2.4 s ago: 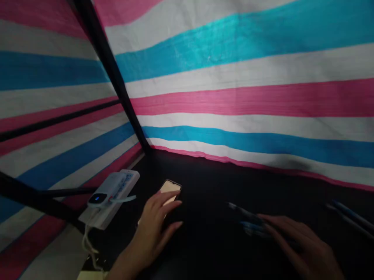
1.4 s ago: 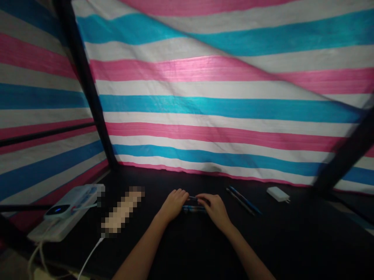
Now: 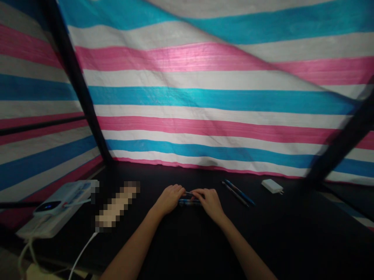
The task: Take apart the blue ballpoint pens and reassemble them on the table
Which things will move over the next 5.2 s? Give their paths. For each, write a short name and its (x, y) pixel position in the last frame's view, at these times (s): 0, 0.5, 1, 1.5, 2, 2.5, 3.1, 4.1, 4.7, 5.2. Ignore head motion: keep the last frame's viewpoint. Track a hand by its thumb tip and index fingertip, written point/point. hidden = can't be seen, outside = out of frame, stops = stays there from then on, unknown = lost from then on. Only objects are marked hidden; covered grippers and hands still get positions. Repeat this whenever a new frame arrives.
clear ballpoint pen with dark grip: (194, 194) (203, 188) (195, 194) (195, 192) (195, 193) (194, 193) (196, 190) (198, 191) (198, 190) (213, 192)
left hand: (182, 194)/(183, 195) (178, 188)/(178, 189) (183, 195)/(184, 196) (183, 193)/(183, 194) (183, 193)/(184, 194) (184, 194)/(185, 194) (186, 190)/(185, 181) (186, 191)/(188, 190) (189, 195)/(191, 184) (181, 188)/(181, 189)
right hand: (193, 192)/(189, 193) (202, 188)/(197, 188) (196, 196)/(189, 189) (197, 192)/(195, 193) (196, 192)/(194, 190) (195, 194)/(192, 192) (196, 191)/(194, 190) (198, 191)/(195, 192) (190, 195)/(191, 190) (199, 190)/(204, 197)

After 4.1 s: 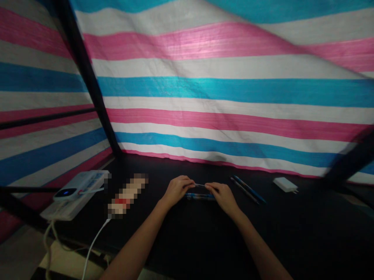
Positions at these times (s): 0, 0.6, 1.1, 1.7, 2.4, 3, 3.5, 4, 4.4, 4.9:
clear ballpoint pen with dark grip: (206, 186) (206, 185) (222, 188) (223, 188) (225, 189) (203, 193) stops
clear ballpoint pen with dark grip: (245, 191) (245, 191) (245, 191) (245, 191) (245, 191) (245, 191) (235, 181) (208, 188) stops
left hand: (194, 185)/(196, 185) (197, 190)/(199, 179) (189, 182)/(189, 183) (133, 214)/(102, 204) (115, 205)/(99, 196) (185, 177)/(187, 175) (188, 177)/(190, 175) (194, 183)/(193, 184) stops
right hand: (207, 185)/(203, 186) (198, 189)/(199, 185) (208, 185)/(213, 192) (205, 184)/(210, 190) (207, 186)/(211, 193) (223, 180)/(219, 177) (237, 183)/(237, 184) (208, 186)/(205, 193) (209, 186)/(205, 183) (208, 187)/(205, 180)

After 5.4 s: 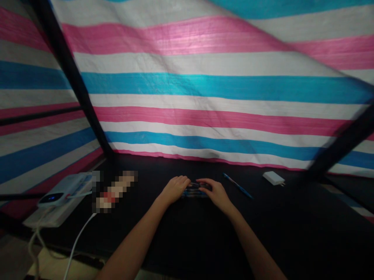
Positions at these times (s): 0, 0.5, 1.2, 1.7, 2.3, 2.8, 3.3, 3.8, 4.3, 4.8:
clear ballpoint pen with dark grip: (199, 184) (199, 184) (210, 179) (203, 184) stops
left hand: (188, 185)/(189, 185) (188, 186)/(189, 186) (181, 177)/(182, 178) (189, 184)/(189, 185) (188, 182)/(187, 183) (187, 182)/(187, 183) (188, 183)/(188, 183) (189, 183)/(188, 184) (188, 184)/(189, 184) (190, 186)/(191, 184)
right hand: (200, 187)/(196, 182) (200, 184)/(195, 181) (210, 179)/(205, 178) (204, 186)/(200, 175) (204, 184)/(201, 178) (204, 183)/(201, 182) (204, 182)/(201, 183) (203, 184)/(202, 180) (201, 185)/(199, 178) (202, 183)/(201, 186)

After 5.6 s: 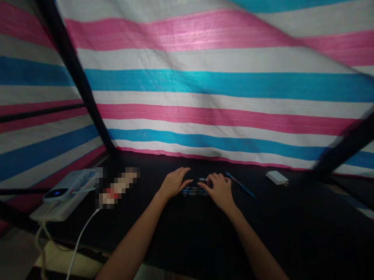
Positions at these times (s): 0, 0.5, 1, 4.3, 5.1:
clear ballpoint pen with dark grip: (214, 180) (220, 185) (218, 186) (196, 187) (196, 187)
blue ballpoint pen: (241, 185) (241, 185) (241, 185) (205, 185) (201, 183)
left hand: (192, 181)/(190, 169) (190, 179)/(187, 179) (190, 179)/(185, 181) (191, 181)/(190, 182) (187, 181)/(188, 183)

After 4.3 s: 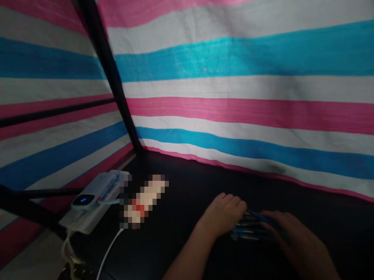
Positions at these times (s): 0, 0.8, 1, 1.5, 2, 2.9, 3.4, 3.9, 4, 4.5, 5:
blue ballpoint pen: (264, 219) (266, 222) (266, 223) (265, 222) (267, 224) (272, 229) (272, 221) (271, 220) (271, 221) (274, 225) (276, 224)
left hand: (243, 211)/(241, 211) (237, 210)/(237, 212) (238, 212)/(239, 214) (239, 214)/(240, 215) (237, 212)/(237, 214) (240, 215)/(241, 216) (240, 211)/(240, 210) (240, 210)/(239, 210) (240, 211)/(240, 210) (244, 215)/(243, 213) (250, 220)/(250, 216)

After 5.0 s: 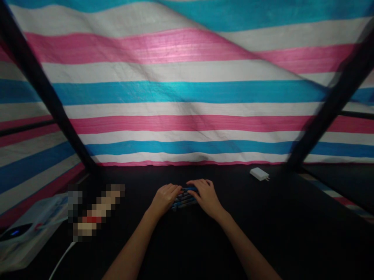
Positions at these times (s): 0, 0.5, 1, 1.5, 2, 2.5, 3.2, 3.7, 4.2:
blue ballpoint pen: (194, 189) (200, 180) (204, 182) (202, 184) (192, 187) (189, 190) (190, 191) (190, 186) (188, 188)
left hand: (181, 193)/(183, 191) (176, 186)/(173, 174) (185, 209)/(188, 195) (180, 191)/(182, 187) (167, 178)/(171, 182) (168, 179)/(171, 184) (172, 181)/(174, 185) (179, 190)/(183, 184) (174, 188)/(175, 190)
right hand: (189, 191)/(186, 186) (184, 183)/(191, 184) (187, 184)/(193, 187) (186, 187)/(191, 190) (179, 191)/(182, 186) (190, 189)/(180, 188) (196, 192)/(197, 189) (189, 183)/(188, 184) (184, 188)/(183, 191)

